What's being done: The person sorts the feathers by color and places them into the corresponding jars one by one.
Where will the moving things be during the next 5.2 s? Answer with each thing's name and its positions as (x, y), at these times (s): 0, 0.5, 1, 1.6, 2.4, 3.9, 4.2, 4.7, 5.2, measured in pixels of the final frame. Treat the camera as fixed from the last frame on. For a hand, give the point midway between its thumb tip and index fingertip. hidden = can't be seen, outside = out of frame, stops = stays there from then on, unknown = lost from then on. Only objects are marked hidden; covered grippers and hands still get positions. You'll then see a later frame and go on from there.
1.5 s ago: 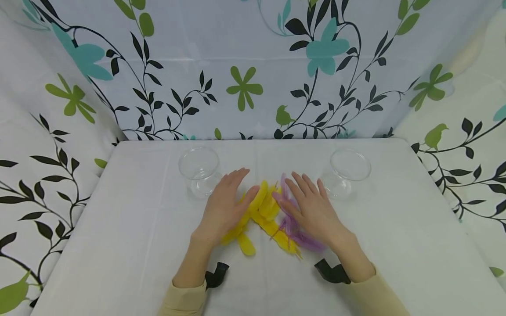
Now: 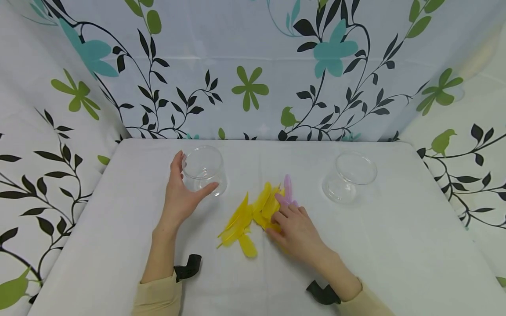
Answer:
clear plastic jar: (205, 171) (205, 177) (208, 181) (208, 181) (209, 184) stops
yellow feather: (272, 205) (272, 205) (273, 203) (285, 198) (279, 185) (216, 187) (212, 181) (212, 192) (212, 192)
left hand: (195, 167) (194, 172) (199, 177) (199, 178) (203, 182) stops
right hand: (266, 227) (265, 229) (267, 224) (292, 207) (301, 192) (230, 185) (223, 188) (230, 187) (261, 189)

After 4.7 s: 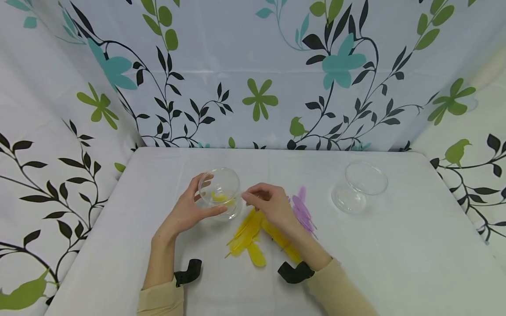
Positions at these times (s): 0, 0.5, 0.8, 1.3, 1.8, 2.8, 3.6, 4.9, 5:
yellow feather: (286, 216) (286, 216) (286, 216) (286, 216) (286, 216) (288, 214) (291, 211) (271, 184) (269, 182)
right hand: (240, 194) (270, 196) (283, 201) (280, 198) (272, 195) (280, 190) (287, 188) (286, 168) (285, 166)

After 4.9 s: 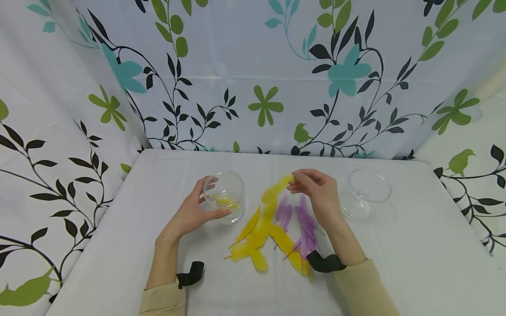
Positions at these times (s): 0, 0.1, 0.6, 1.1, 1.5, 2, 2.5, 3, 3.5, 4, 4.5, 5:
yellow feather: (277, 189) (275, 186) (259, 180) (245, 184) (234, 193) (236, 203) hidden hidden hidden hidden hidden hidden
yellow feather: (294, 258) (294, 258) (294, 258) (294, 258) (294, 258) (294, 258) (294, 258) (294, 258) (294, 258) (294, 258) (289, 249) (285, 246)
right hand: (291, 173) (290, 171) (277, 168) (261, 177) (244, 187) (243, 191) (265, 191) (290, 204) (309, 239) (310, 277) (308, 277) (304, 265)

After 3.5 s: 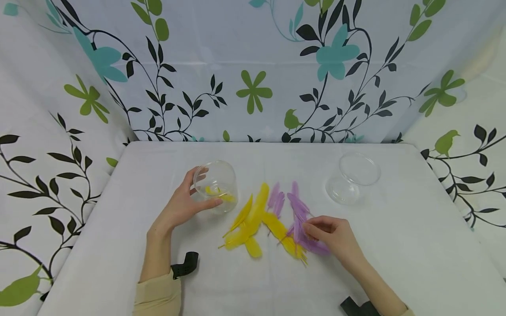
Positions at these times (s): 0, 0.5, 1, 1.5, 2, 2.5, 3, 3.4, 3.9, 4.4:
yellow feather: (289, 245) (289, 245) (281, 236) (277, 233) (271, 215) (264, 197) (247, 176) (228, 178) (217, 186) (214, 188)
right hand: (300, 226) (302, 261) (300, 262) (296, 251) (295, 232) (293, 214) (272, 193) (249, 190) (229, 191) (223, 190)

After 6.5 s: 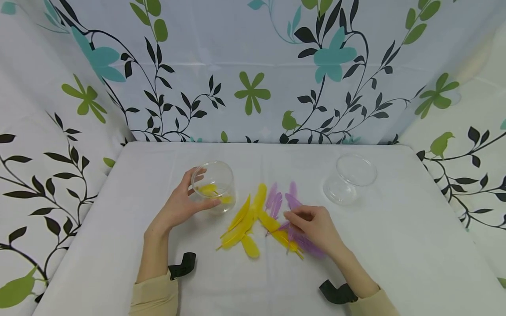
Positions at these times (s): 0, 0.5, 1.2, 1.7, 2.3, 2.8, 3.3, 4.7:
yellow feather: (285, 241) (285, 241) (285, 241) (279, 237) (273, 230) (263, 211) (256, 198) (224, 183)
right hand: (281, 217) (292, 236) (296, 260) (296, 258) (291, 241) (282, 227) (277, 216) (240, 197)

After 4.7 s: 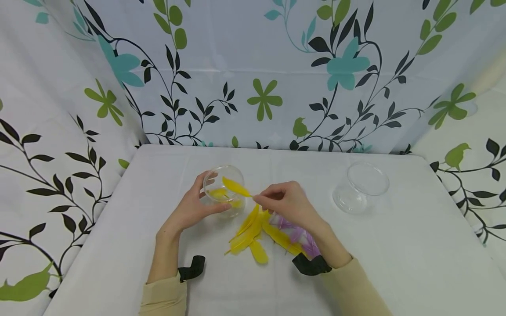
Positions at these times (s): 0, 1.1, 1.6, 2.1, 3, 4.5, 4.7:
right hand: (251, 201) (238, 195) (233, 194) (240, 195) (285, 212) (306, 258) (306, 258)

